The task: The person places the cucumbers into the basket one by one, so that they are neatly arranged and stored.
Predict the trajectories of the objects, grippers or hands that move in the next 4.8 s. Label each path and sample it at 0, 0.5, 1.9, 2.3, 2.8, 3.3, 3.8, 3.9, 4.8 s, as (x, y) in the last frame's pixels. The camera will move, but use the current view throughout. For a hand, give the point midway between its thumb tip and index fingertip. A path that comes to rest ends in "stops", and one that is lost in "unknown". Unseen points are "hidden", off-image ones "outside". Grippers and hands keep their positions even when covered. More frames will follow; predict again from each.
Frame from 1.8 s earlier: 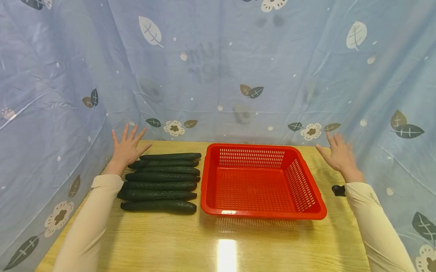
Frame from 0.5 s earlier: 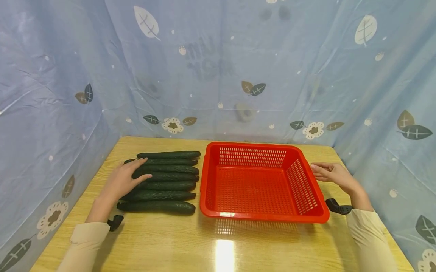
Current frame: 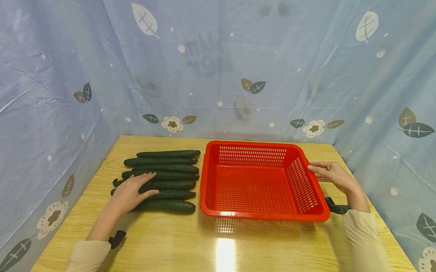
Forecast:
dark green cucumber: (157, 206) (157, 206) (157, 205) (155, 206) (154, 200) (153, 189) (158, 179) (160, 176) (188, 161)
left hand: (156, 185) (160, 196) (161, 206) (159, 208) (156, 203) (158, 191) (163, 181) (166, 179) (195, 163)

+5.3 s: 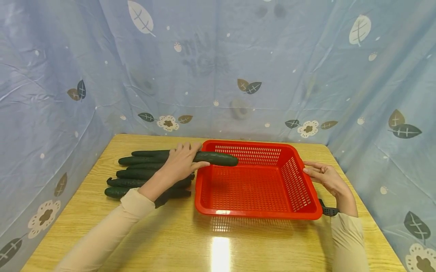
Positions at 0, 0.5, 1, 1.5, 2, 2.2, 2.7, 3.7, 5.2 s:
dark green cucumber: (198, 157) (212, 154) (227, 151) (240, 149) (247, 150) (249, 152) (249, 157) (248, 165) (247, 167)
left hand: (206, 157) (221, 152) (237, 149) (249, 148) (256, 149) (259, 150) (259, 156) (257, 165) (253, 164)

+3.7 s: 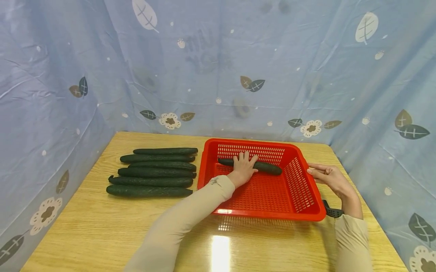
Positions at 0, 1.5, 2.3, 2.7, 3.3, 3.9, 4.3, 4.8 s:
left hand: (259, 165) (255, 163) (260, 160) (254, 159) (248, 153) (226, 152) (210, 157) (192, 170)

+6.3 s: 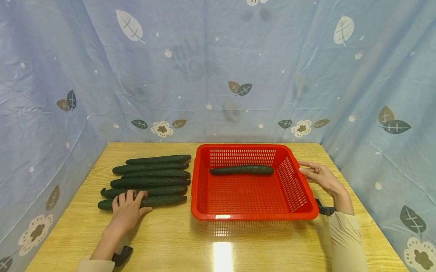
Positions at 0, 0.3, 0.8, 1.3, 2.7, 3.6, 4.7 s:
bumpy dark green cucumber: (142, 202) (143, 199) (141, 198) (141, 186) (182, 161) (211, 151) (244, 156)
left hand: (149, 204) (147, 202) (146, 200) (145, 187) (188, 162) (219, 152) (255, 153)

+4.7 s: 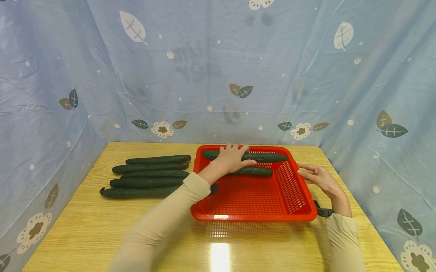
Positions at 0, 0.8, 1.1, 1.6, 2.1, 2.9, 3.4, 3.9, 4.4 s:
bumpy dark green cucumber: (245, 157) (245, 166) (243, 168) (242, 169) (243, 170) (242, 177) (241, 181) stops
left hand: (255, 155) (254, 163) (251, 166) (250, 167) (249, 168) (248, 175) (246, 178) (245, 175) (246, 172)

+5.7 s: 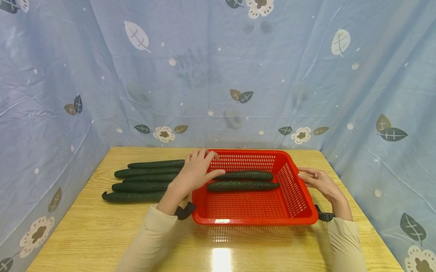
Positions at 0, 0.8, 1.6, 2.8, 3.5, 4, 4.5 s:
dark green cucumber with curled stem: (146, 197) (146, 197) (146, 197) (146, 200) (145, 194) (147, 180) (158, 175)
left hand: (222, 166) (186, 175) (161, 194) (155, 201) (155, 193) (156, 182) (166, 175)

